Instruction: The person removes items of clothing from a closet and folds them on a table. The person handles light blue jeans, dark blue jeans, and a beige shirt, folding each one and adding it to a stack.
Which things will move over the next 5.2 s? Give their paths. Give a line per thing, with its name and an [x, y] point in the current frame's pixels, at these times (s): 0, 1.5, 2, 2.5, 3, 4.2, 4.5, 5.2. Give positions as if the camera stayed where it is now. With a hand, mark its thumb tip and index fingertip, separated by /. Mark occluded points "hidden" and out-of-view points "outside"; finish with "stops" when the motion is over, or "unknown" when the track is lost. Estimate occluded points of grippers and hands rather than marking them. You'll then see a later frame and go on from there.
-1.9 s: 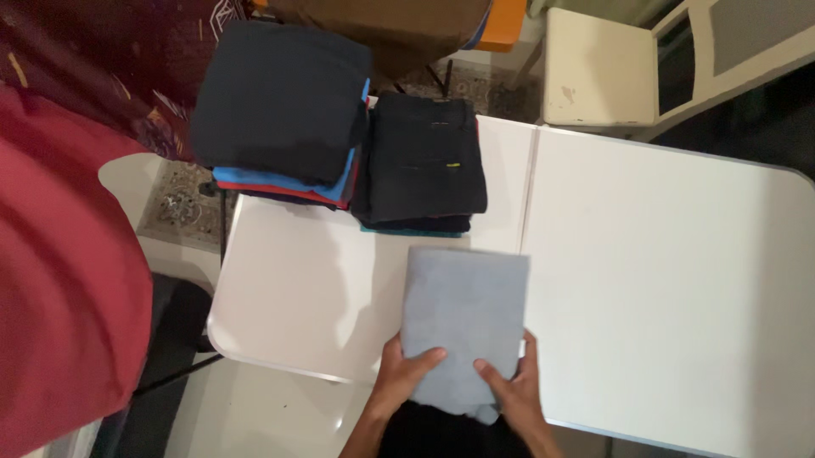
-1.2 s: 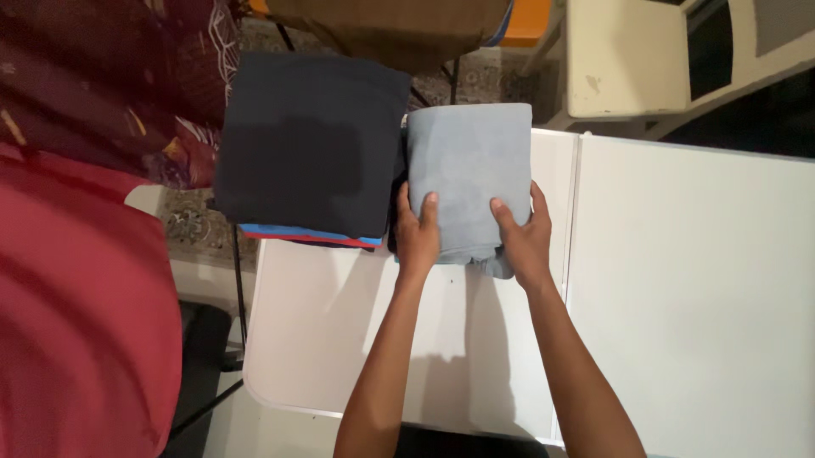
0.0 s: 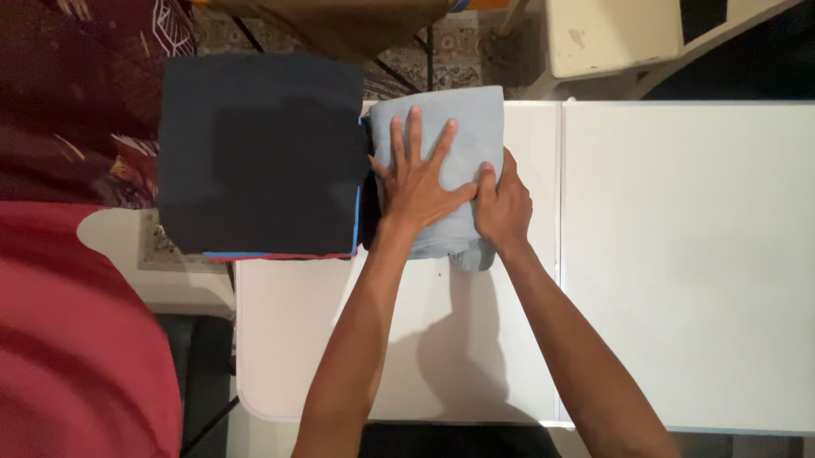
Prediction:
folded light blue jeans: [441, 172] [484, 238] stops
left hand: [474, 191]/[452, 125] [570, 426]/[558, 376] outside outside outside outside outside outside
right hand: [489, 167]/[500, 145] outside/[610, 445] outside outside outside outside outside outside

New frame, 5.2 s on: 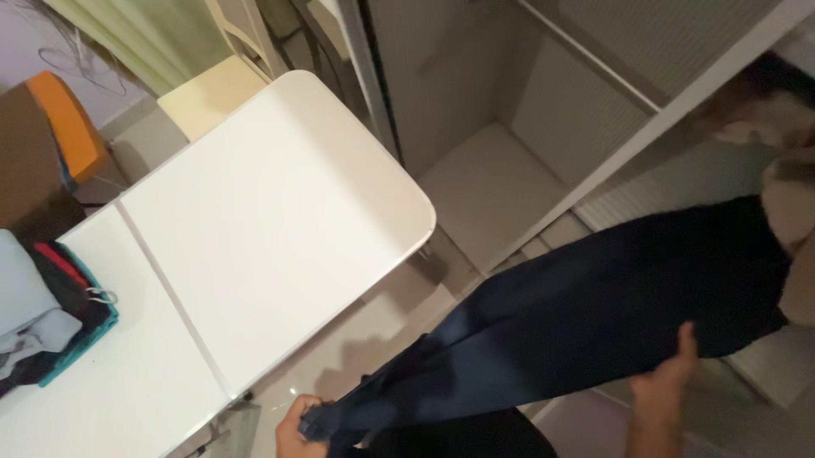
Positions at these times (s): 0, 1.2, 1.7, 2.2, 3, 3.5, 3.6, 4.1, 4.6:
dark blue jeans: [579, 318] [309, 362] [271, 273] [266, 255] [248, 284] [218, 268] [204, 248] [259, 233] [259, 237]
left hand: [322, 417]/[325, 408] outside outside [132, 455]/outside [186, 437]/[187, 425] outside [87, 427]/[47, 412] [205, 396]/[181, 373] [172, 425]/[180, 422]
right hand: [687, 322]/[679, 332] [436, 236]/[438, 255] [307, 212]/[314, 187] [317, 242]/[315, 208] [359, 219]/[341, 205] [288, 157]/[285, 141] [258, 141]/[257, 125] [316, 262]/[306, 235] [325, 273]/[310, 229]

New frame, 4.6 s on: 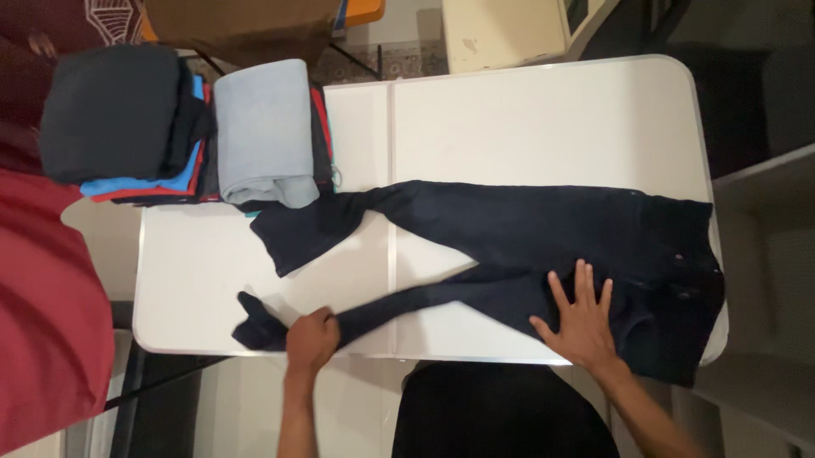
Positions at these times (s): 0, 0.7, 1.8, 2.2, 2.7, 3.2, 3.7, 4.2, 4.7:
dark blue jeans: [522, 251] [511, 243] [461, 230] [477, 232] [459, 235] [470, 235] [466, 241] [484, 269] [484, 269]
left hand: [331, 317]/[333, 316] [335, 337]/[329, 327] [230, 221]/[238, 215] [281, 250]/[291, 228] [260, 225]/[260, 217] [279, 257]/[259, 245] [260, 238]/[248, 227] [335, 256]/[302, 234] [462, 269]/[437, 241]
right hand: [534, 321]/[556, 274] [538, 291]/[546, 274] [510, 263]/[502, 251] [515, 264]/[509, 251] [513, 265]/[511, 251] [477, 255]/[504, 231] [475, 259]/[489, 241] [469, 290]/[489, 256] [535, 249]/[547, 220]

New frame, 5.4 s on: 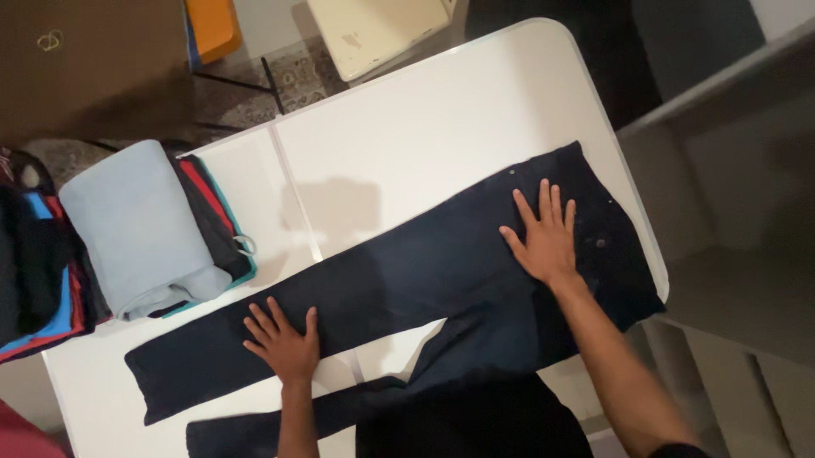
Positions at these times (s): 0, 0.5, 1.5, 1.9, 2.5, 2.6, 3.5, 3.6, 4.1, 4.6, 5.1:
dark blue jeans: [414, 293] [431, 281] [507, 244] [506, 249] [442, 216] [458, 215] [409, 215] [404, 216] [407, 222] [405, 235] [401, 228]
left hand: [313, 310]/[268, 299] [373, 427]/[373, 394] outside/[276, 431] outside/[187, 423] [138, 259]/[185, 248] [145, 252]/[164, 244] [175, 267]/[177, 262] [180, 254]/[183, 256] [179, 237]/[171, 234] [169, 240]/[161, 234] [149, 248]/[138, 251]
right hand: [502, 228]/[518, 189] [647, 276]/[675, 269] [792, 245]/[786, 246] [781, 199]/[777, 197] [637, 152]/[654, 135] [572, 188]/[579, 179] [513, 257]/[536, 249] [507, 254]/[532, 243] [526, 265]/[545, 236] [490, 188]/[488, 172] [502, 173]/[509, 156]

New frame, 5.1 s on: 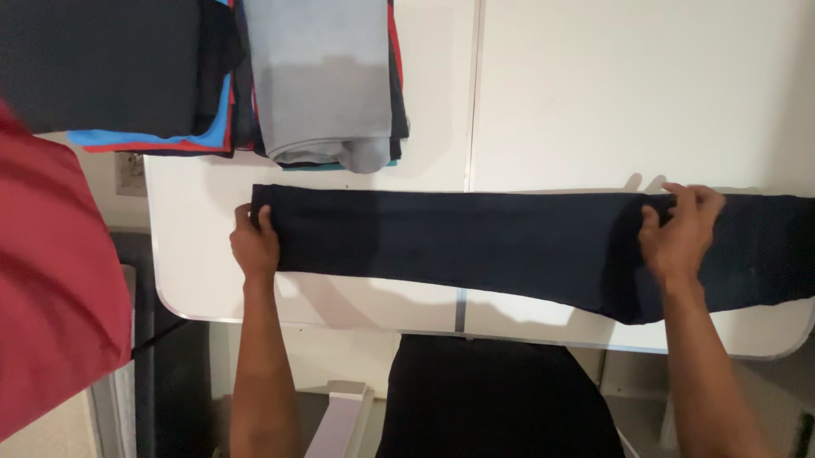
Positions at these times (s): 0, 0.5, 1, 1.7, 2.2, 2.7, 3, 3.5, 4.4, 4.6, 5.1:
dark blue jeans: [541, 246] [527, 229] [521, 228] [493, 239] [500, 246] [498, 256] [524, 285] [524, 285] [581, 321] [551, 311] [565, 289]
left hand: [264, 206]/[251, 206] [254, 207]/[233, 216] [265, 204]/[245, 209] [246, 236]/[235, 256] [245, 220]/[244, 240] [249, 227]/[232, 233] [422, 268]/[398, 240] [446, 314]/[415, 267] [657, 295]/[650, 282] [636, 276]/[658, 275] [663, 267]/[641, 259]
right hand: [649, 211]/[664, 196] [570, 297]/[579, 273] [595, 300]/[593, 283] [623, 299]/[627, 289] [622, 306]/[638, 303] [625, 341]/[638, 325] [584, 280]/[607, 255] [654, 316]/[683, 284] [731, 334]/[755, 322] [694, 363]/[707, 340] [720, 335]/[727, 311]

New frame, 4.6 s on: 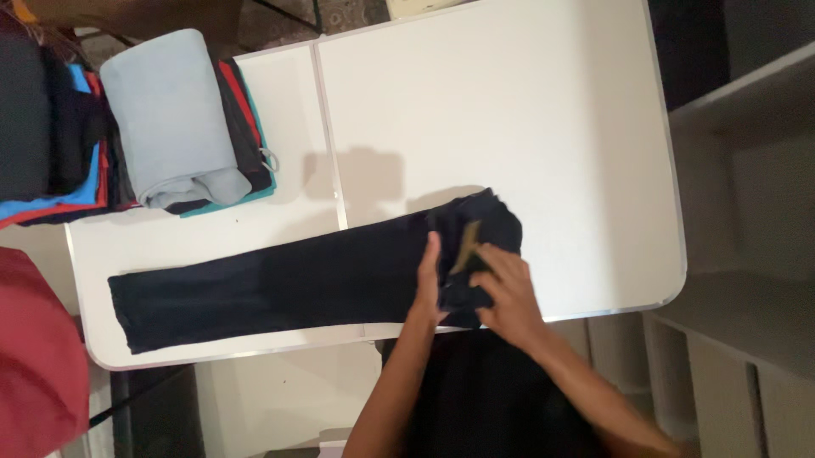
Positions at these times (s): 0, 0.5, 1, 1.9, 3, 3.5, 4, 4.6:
dark blue jeans: [357, 276] [372, 256] [367, 260] [368, 264] [333, 246] [334, 235] [326, 237] [313, 228]
left hand: [429, 234]/[465, 233] [465, 225]/[456, 221] [436, 212]/[436, 226] [450, 234]/[436, 230] [380, 216]/[367, 197] [418, 213]/[407, 179] [396, 204]/[373, 173] [371, 226]/[366, 214]
right hand: [481, 302]/[476, 278] [490, 272]/[491, 250] [471, 264]/[481, 218] [508, 244]/[515, 221] [398, 298]/[400, 263] [419, 228]/[430, 187] [416, 222]/[456, 200] [402, 239]/[408, 213]

